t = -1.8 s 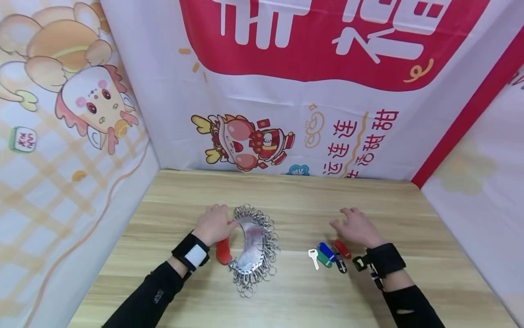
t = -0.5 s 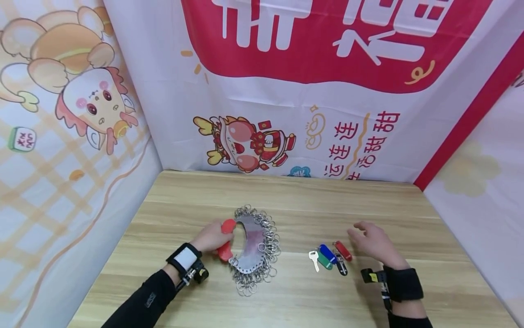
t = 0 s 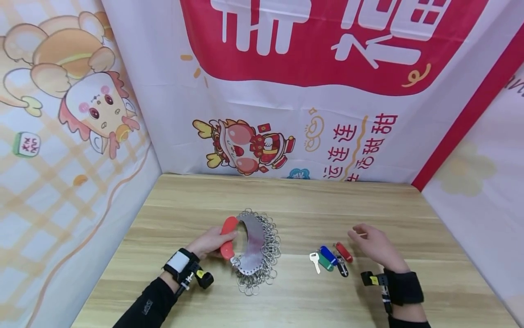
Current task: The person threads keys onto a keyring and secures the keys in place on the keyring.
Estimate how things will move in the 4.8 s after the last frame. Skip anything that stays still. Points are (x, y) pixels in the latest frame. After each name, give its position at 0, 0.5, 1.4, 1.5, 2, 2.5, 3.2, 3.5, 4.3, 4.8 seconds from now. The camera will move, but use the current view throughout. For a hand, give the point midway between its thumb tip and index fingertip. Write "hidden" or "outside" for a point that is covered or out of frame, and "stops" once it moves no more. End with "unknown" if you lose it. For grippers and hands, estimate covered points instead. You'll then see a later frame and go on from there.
metal keyring holder with red handle: (250, 247) (248, 232) (241, 218) (242, 221) (259, 225) (281, 231) (248, 238) stops
left hand: (231, 238) (230, 227) (220, 215) (222, 217) (243, 219) (263, 225) (220, 235) (212, 227) (262, 221) (272, 229)
right hand: (345, 229) (346, 229) (345, 229) (344, 229) (347, 229) (351, 229) (358, 249) (357, 256) (330, 242) (334, 237)

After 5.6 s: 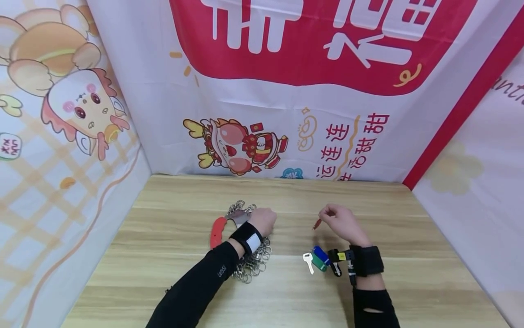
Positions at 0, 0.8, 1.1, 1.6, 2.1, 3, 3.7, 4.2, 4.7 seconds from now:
key with red tag: (318, 223) (298, 227) (288, 228) (277, 227) (277, 234) (270, 235) stops
right hand: (316, 216) (287, 217) (277, 222) (266, 221) (263, 224) (260, 225) (259, 222) stops

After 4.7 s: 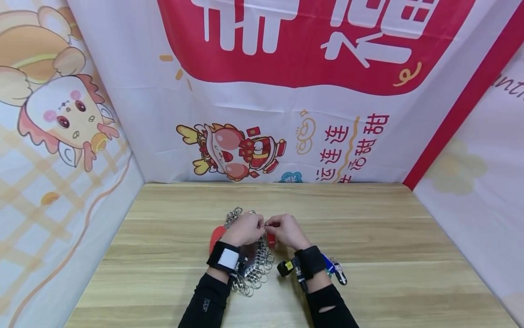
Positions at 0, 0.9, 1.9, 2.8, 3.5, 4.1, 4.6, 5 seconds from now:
key with red tag: (271, 240) (269, 241) (266, 241) (264, 240) (269, 239) (265, 240) (260, 239) (260, 239)

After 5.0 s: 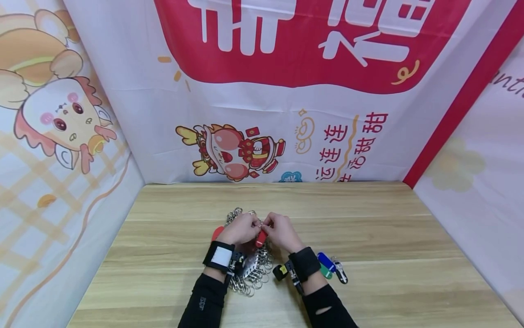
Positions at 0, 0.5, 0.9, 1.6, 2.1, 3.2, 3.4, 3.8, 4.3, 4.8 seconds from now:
key with red tag: (260, 239) (262, 240) (264, 239) (266, 243) (265, 242) (270, 238) stops

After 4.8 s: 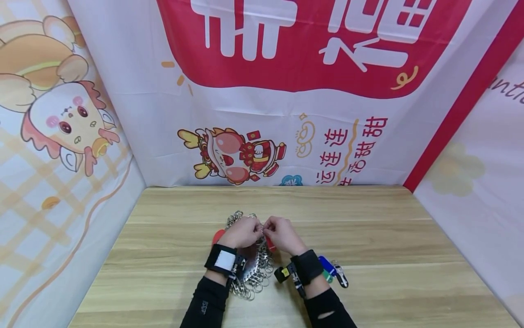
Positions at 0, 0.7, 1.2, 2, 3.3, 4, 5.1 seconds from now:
key with red tag: (270, 243) (271, 243) (271, 243) (270, 244) hidden (283, 233) (283, 233)
left hand: (256, 234) (257, 232) (258, 233) (257, 234) (257, 237) (259, 246) (263, 246)
right hand: (261, 230) (262, 228) (262, 228) (261, 228) (271, 233) (305, 255) (306, 259)

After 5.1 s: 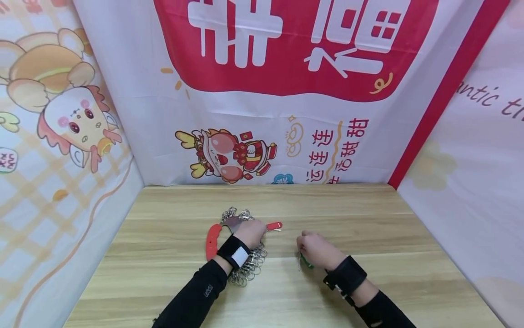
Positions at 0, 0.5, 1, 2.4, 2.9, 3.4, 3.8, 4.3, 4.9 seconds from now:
silver key with green tag: (305, 261) (294, 241) (280, 227) (267, 226) (267, 226) (267, 226) (266, 226) (267, 227) (263, 238)
right hand: (295, 249) (289, 231) (272, 217) (256, 229) stops

